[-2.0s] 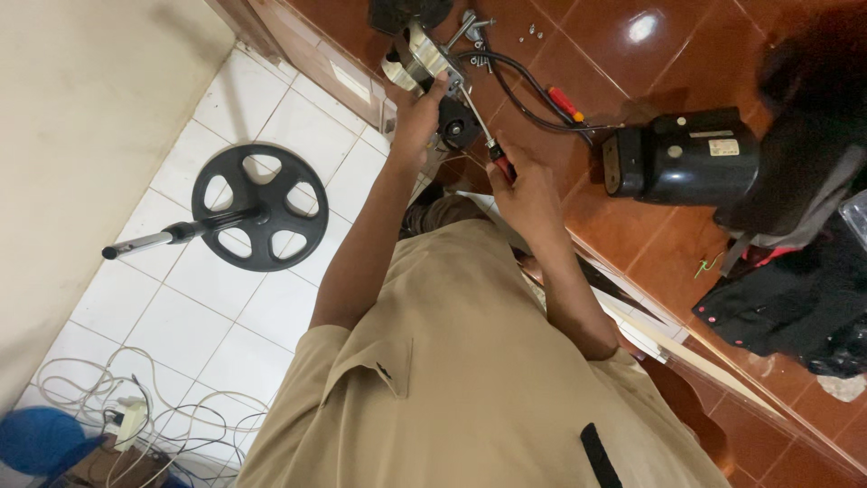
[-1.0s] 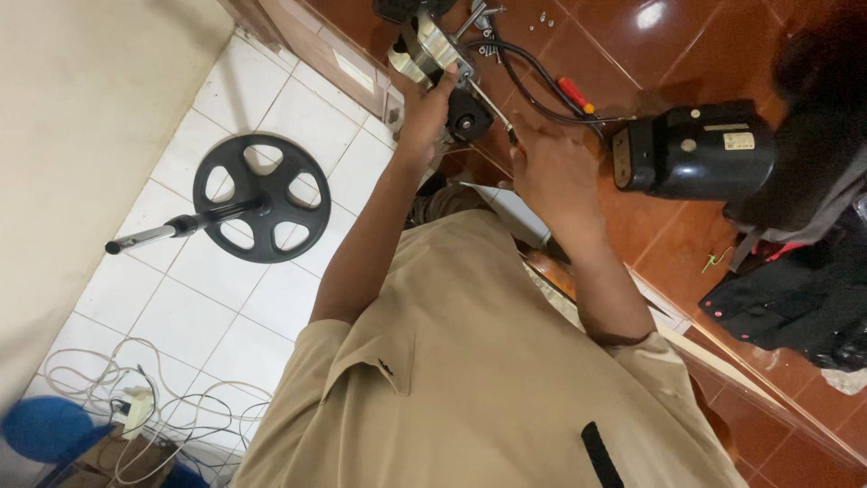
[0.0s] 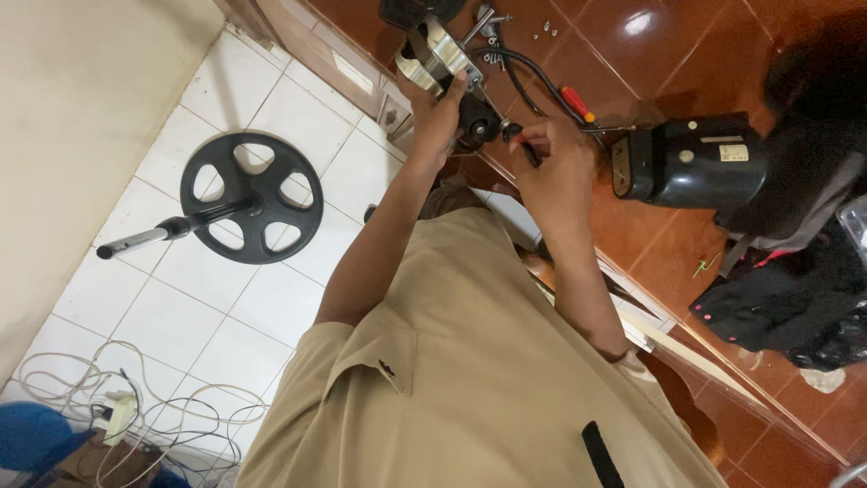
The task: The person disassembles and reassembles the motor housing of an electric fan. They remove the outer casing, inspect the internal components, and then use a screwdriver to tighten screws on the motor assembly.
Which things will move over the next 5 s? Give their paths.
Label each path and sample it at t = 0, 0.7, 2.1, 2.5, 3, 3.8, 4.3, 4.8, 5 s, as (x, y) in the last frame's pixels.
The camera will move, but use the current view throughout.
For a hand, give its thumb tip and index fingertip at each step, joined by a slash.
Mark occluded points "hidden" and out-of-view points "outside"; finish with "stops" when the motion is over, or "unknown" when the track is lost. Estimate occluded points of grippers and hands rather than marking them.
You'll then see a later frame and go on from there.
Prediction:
metal fan motor assembly: (440, 64) (440, 67) (434, 64) (434, 62) (435, 57) (432, 56) (431, 55) (432, 59) (423, 56)
red and black handled screwdriver: (513, 133) (524, 125) (516, 123) (520, 123) (522, 112) (516, 110) (516, 107) (509, 110) (502, 112)
left hand: (464, 70)/(416, 61) (463, 73)/(412, 74) (450, 69)/(399, 72) (446, 57)/(411, 68) (464, 72)/(443, 81) (462, 71)/(426, 72) (461, 74)/(432, 77) (458, 78)/(420, 74) (454, 74)/(424, 71)
right hand: (517, 142)/(529, 135) (542, 138)/(556, 128) (536, 141)/(539, 132) (542, 131)/(554, 111) (532, 139)/(552, 120) (557, 119)/(554, 127) (558, 116)/(557, 117) (546, 124)/(539, 124) (518, 139)/(538, 126)

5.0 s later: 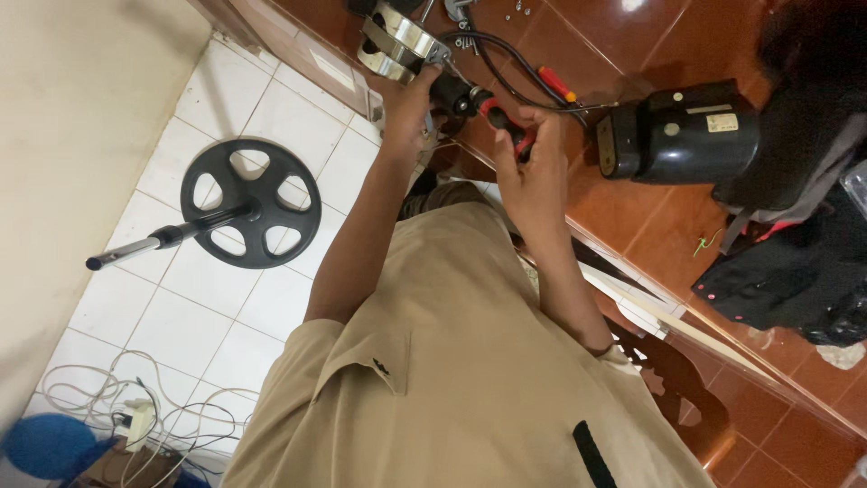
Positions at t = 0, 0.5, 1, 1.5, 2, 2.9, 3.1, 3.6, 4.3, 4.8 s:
metal fan motor assembly: (405, 49) (406, 48) (405, 51) (404, 61) (400, 58) (399, 62) (397, 64) (399, 67) (403, 69) (398, 61)
red and black handled screwdriver: (485, 102) (491, 97) (501, 94) (497, 101) (503, 100) (501, 127) (498, 134) (495, 128) (528, 86) (514, 67)
left hand: (438, 66)/(408, 64) (439, 65)/(392, 62) (436, 72)/(388, 73) (433, 78)/(388, 67) (429, 83)/(370, 68) (428, 83)/(369, 72) (426, 82)/(366, 74) (426, 85)/(360, 75) (426, 87)/(364, 68) (422, 81)/(361, 64)
right hand: (502, 129)/(523, 114) (506, 129)/(534, 110) (500, 129)/(545, 101) (503, 135)/(527, 115) (503, 138)/(524, 109) (506, 139)/(526, 118) (500, 133)/(514, 126) (518, 138)/(517, 135) (524, 119)/(534, 104) (496, 105)/(508, 87)

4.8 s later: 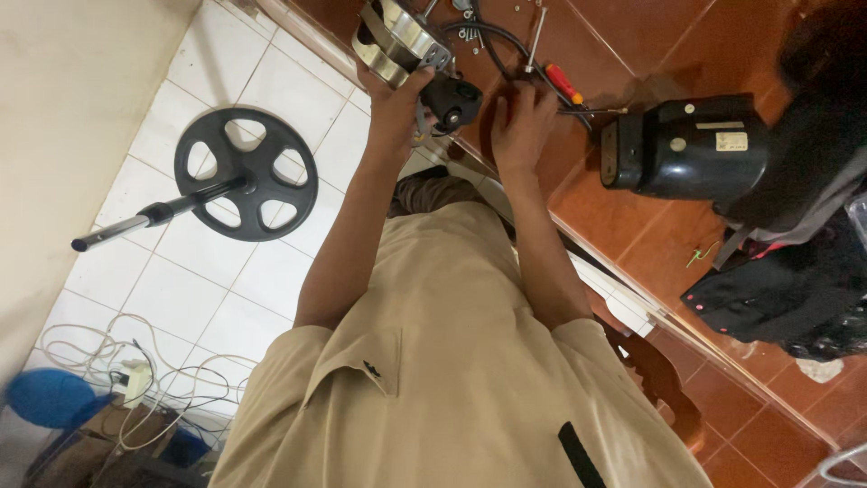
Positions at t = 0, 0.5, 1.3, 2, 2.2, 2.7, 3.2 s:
red and black handled screwdriver: (527, 76) (517, 54) (517, 54) (517, 54) (517, 54) (517, 54) (527, 85)
left hand: (427, 74)/(364, 49) (426, 69)/(359, 45) (424, 71)/(360, 45) (425, 79)/(359, 52) (418, 85)/(359, 56) (400, 98)/(370, 74) (407, 96)/(390, 81)
right hand: (503, 101)/(516, 83) (482, 63)/(483, 47) (490, 33)/(495, 29) outside outside (528, 96)/(542, 84) (513, 101)/(531, 93)

